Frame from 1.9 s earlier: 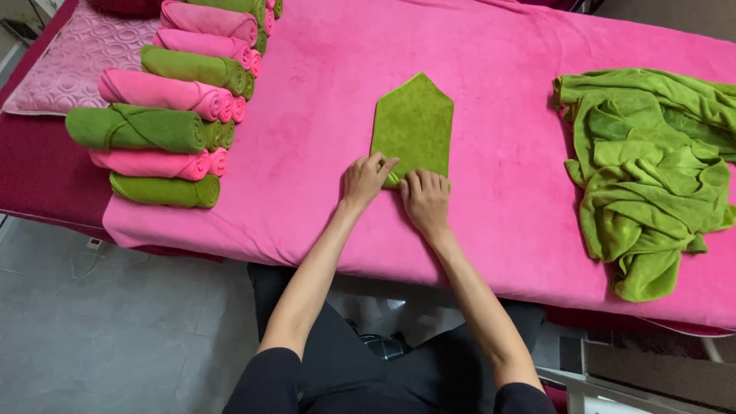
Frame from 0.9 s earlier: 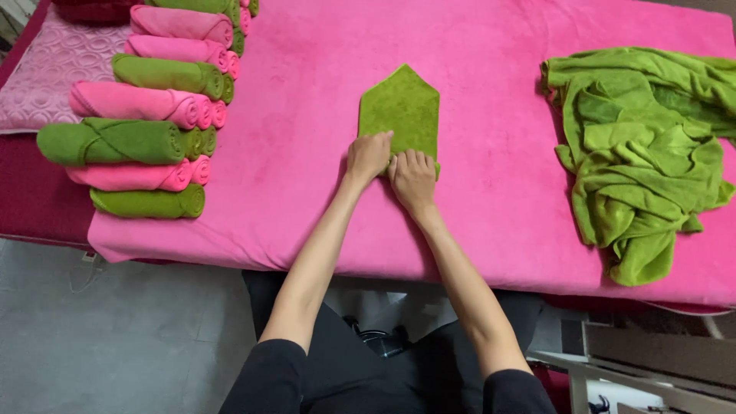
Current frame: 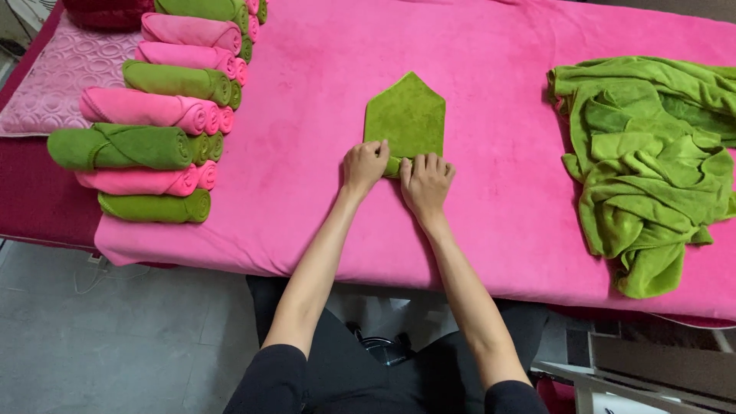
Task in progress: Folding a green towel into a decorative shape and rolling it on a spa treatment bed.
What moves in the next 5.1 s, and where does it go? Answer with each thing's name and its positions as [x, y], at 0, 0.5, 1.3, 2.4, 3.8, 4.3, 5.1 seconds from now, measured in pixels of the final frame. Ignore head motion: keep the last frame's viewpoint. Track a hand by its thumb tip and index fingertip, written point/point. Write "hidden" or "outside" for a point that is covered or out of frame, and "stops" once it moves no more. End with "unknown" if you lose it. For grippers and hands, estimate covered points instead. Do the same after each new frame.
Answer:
green towel: [405, 130] [405, 124] [406, 130] [407, 121] [409, 114] [410, 108] [408, 104]
left hand: [385, 143]/[380, 157] [389, 143]/[381, 154] [390, 144]/[382, 156] [394, 128]/[383, 143] [393, 106]/[388, 116] [388, 99]/[381, 116] [385, 91]/[377, 106]
right hand: [405, 160]/[416, 165] [406, 145]/[415, 160] [438, 163]/[436, 145] [406, 135]/[410, 141] [415, 114]/[418, 129] [411, 109]/[412, 113] [406, 96]/[409, 101]

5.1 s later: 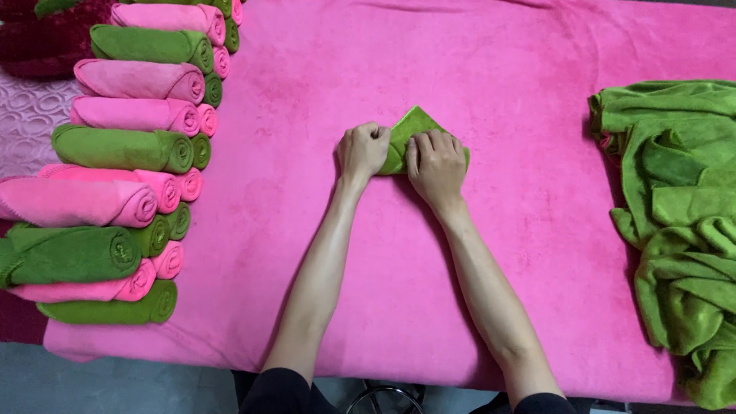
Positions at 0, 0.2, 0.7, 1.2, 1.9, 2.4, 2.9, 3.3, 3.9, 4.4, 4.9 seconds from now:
green towel: [414, 149] [416, 150] [415, 149] [417, 149] [419, 137] [422, 120] [421, 134] [436, 162] [422, 274] [421, 270] [405, 271]
left hand: [386, 134]/[377, 151] [383, 128]/[382, 147] [394, 136]/[387, 130] [392, 132]/[380, 140] [379, 118]/[376, 110] [409, 142]/[396, 96] [414, 148]/[397, 114] [413, 180]/[437, 137] [416, 296]/[431, 249] [420, 298]/[430, 250] [409, 255]/[414, 254]
right hand: [412, 142]/[415, 144] [405, 143]/[410, 144] [404, 143]/[409, 143] [404, 144]/[411, 145] [408, 105]/[412, 104] [410, 84]/[416, 92] [411, 102]/[424, 114] [440, 166]/[442, 150] [460, 287]/[476, 263] [452, 272]/[467, 251] [399, 287]/[405, 268]

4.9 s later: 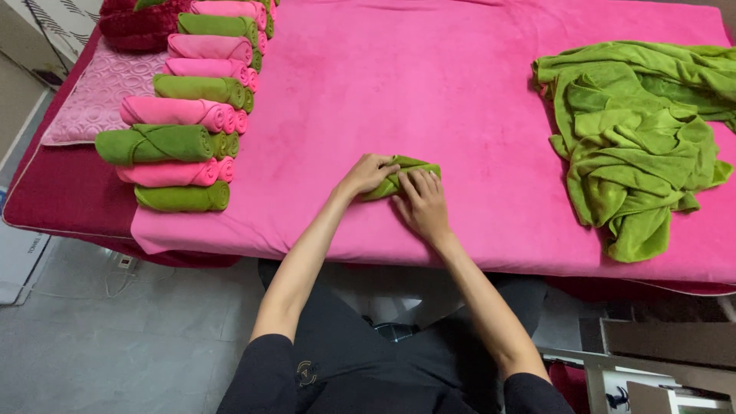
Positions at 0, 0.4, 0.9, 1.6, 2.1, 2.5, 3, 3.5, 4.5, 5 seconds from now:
left hand: [401, 168]/[405, 169] [395, 163]/[402, 161] [391, 171]/[399, 168] [394, 173]/[396, 174] [384, 178]/[396, 178] [394, 177]/[406, 159] [391, 175]/[403, 159] [391, 170]/[398, 165] [393, 194]/[398, 172] [396, 194]/[398, 177]
right hand: [394, 193]/[398, 172] [393, 186]/[397, 165] [399, 180]/[399, 163] [398, 182]/[398, 168] [400, 180]/[398, 173] [402, 174]/[400, 170] [400, 175]/[401, 167] [400, 176]/[397, 173] [407, 189]/[401, 177] [414, 191]/[405, 181]

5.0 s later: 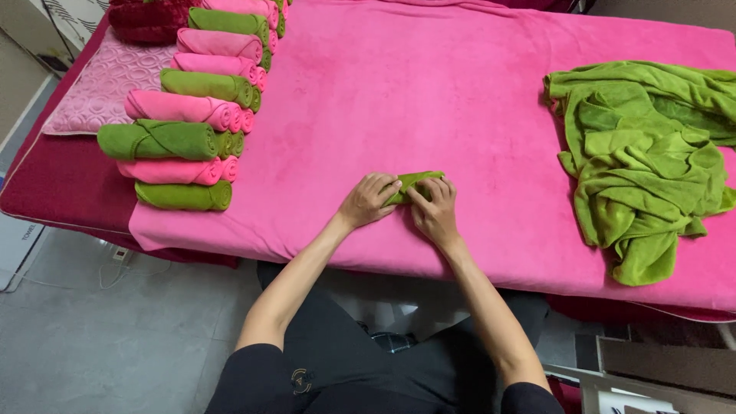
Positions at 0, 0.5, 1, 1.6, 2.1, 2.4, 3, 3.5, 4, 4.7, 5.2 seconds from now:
green towel: [405, 189] [405, 187] [405, 186] [396, 229] [400, 215] [400, 212] [400, 208] [398, 203] stops
left hand: [398, 201]/[400, 184] [398, 200]/[398, 185] [397, 201]/[399, 183] [396, 232]/[395, 187] [397, 236]/[397, 197] [395, 234]/[397, 192] [389, 223]/[394, 193] [390, 225]/[390, 186] [262, 94]/[232, 54] [216, 122]/[210, 106] [226, 108]/[224, 103]
right hand: [416, 199]/[407, 189] [416, 200]/[405, 190] [415, 197]/[403, 185] [400, 239]/[397, 216] [399, 208]/[399, 201] [399, 232]/[404, 193] [404, 225]/[404, 195] [402, 224]/[402, 191] [399, 222]/[404, 192] [397, 220]/[400, 189] [397, 217]/[400, 186]

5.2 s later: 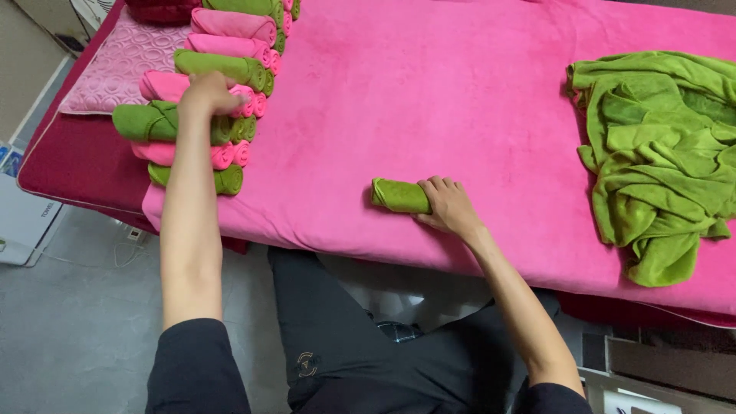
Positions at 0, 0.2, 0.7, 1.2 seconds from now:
left hand: [242, 96]/[240, 91] [231, 67]/[221, 73] [141, 83]/[110, 89] [161, 105]/[123, 93]

